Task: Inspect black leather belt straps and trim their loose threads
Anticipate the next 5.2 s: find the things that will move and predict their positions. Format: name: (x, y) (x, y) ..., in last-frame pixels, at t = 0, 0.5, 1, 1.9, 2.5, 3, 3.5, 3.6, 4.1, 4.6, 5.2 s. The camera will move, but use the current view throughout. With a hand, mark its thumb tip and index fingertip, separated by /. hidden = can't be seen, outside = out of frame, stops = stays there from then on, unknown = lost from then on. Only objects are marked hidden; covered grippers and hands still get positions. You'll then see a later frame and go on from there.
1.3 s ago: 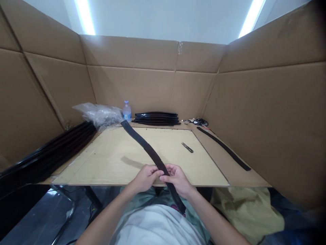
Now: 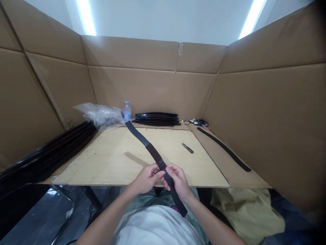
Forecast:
left hand: (165, 172)/(166, 176) (165, 171)/(166, 175) (163, 170)/(164, 172) (165, 172)/(167, 175) (163, 169)/(165, 171) (161, 166)/(160, 172) (162, 169)/(164, 168) (162, 169)/(165, 169) (163, 171)/(162, 176) (162, 170)/(161, 175) (160, 165)/(159, 171)
right hand: (167, 168)/(166, 173) (167, 167)/(167, 174) (166, 167)/(167, 175) (166, 167)/(167, 175) (166, 165)/(166, 173) (167, 166)/(167, 171) (161, 178)/(162, 168) (161, 179)/(162, 169) (164, 174)/(168, 174) (166, 167)/(168, 174) (167, 167)/(168, 171)

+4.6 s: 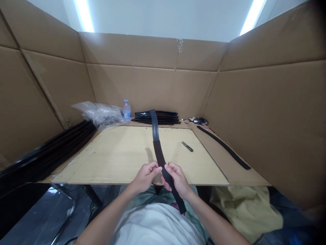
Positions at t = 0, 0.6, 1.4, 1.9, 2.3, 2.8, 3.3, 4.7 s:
left hand: (162, 169)/(161, 174) (160, 164)/(159, 170) (162, 167)/(161, 169) (163, 170)/(163, 174) (165, 172)/(164, 175) (166, 174)/(168, 176) (158, 165)/(157, 169) (159, 163)/(155, 172)
right hand: (166, 165)/(167, 172) (167, 165)/(168, 170) (162, 172)/(165, 164) (164, 167)/(162, 167) (164, 167)/(163, 169) (165, 166)/(162, 171) (167, 165)/(160, 172) (166, 169)/(168, 170)

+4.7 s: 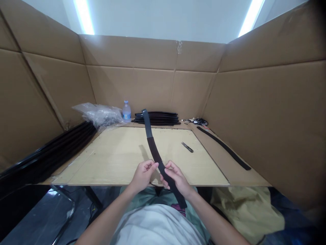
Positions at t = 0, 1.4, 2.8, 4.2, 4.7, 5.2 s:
left hand: (159, 164)/(155, 173) (162, 173)/(164, 172) (162, 171)/(159, 177) (162, 172)/(157, 180) (162, 171)/(160, 175) (164, 174)/(167, 170)
right hand: (166, 170)/(168, 170) (160, 181)/(161, 173) (160, 178)/(165, 174) (161, 179)/(167, 173) (165, 169)/(165, 168) (160, 182)/(160, 168)

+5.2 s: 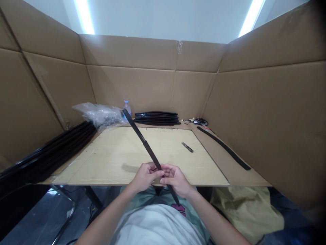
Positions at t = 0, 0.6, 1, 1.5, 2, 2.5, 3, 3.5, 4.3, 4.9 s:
left hand: (164, 173)/(167, 170) (164, 175)/(166, 172) (164, 173)/(165, 172) (163, 173)/(165, 173) (162, 170)/(160, 177) (163, 172)/(165, 171) (161, 168)/(160, 177) (164, 173)/(166, 171) (161, 170)/(162, 174) (162, 172)/(161, 179)
right hand: (160, 182)/(160, 168) (159, 184)/(162, 174) (159, 184)/(161, 173) (160, 178)/(162, 171) (166, 170)/(168, 171) (161, 180)/(161, 169) (165, 169)/(167, 170) (162, 178)/(160, 164) (164, 173)/(164, 170) (162, 177)/(167, 174)

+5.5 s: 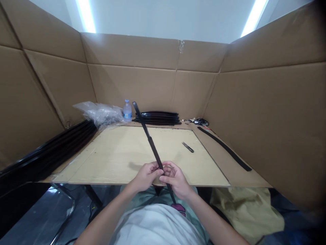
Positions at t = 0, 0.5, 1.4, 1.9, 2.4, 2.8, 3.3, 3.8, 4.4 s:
black curved leather strap: (156, 154) (156, 158) (159, 158) (159, 159) (158, 159) stops
left hand: (165, 172)/(170, 167) (165, 176)/(171, 174) (165, 168)/(167, 168) (164, 169)/(166, 170) (164, 171)/(164, 172) (164, 169)/(166, 171) (163, 169)/(162, 170) stops
right hand: (161, 178)/(163, 166) (157, 184)/(162, 169) (166, 167)/(166, 170) (167, 166)/(165, 170) (167, 167)/(167, 172) (167, 166)/(169, 174) (167, 164)/(166, 171) (166, 167)/(165, 172) (166, 168)/(163, 170)

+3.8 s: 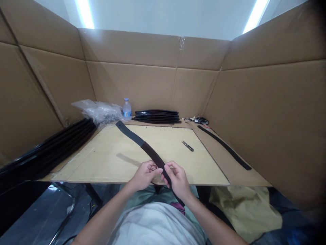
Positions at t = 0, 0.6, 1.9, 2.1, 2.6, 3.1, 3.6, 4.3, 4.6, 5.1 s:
right hand: (166, 166)/(165, 171) (165, 167)/(162, 169) (162, 176)/(168, 171) (165, 170)/(169, 171) (167, 166)/(169, 172) (167, 166)/(169, 172) (168, 165)/(170, 172) (163, 172)/(162, 164) (160, 175)/(162, 171) (167, 167)/(168, 172)

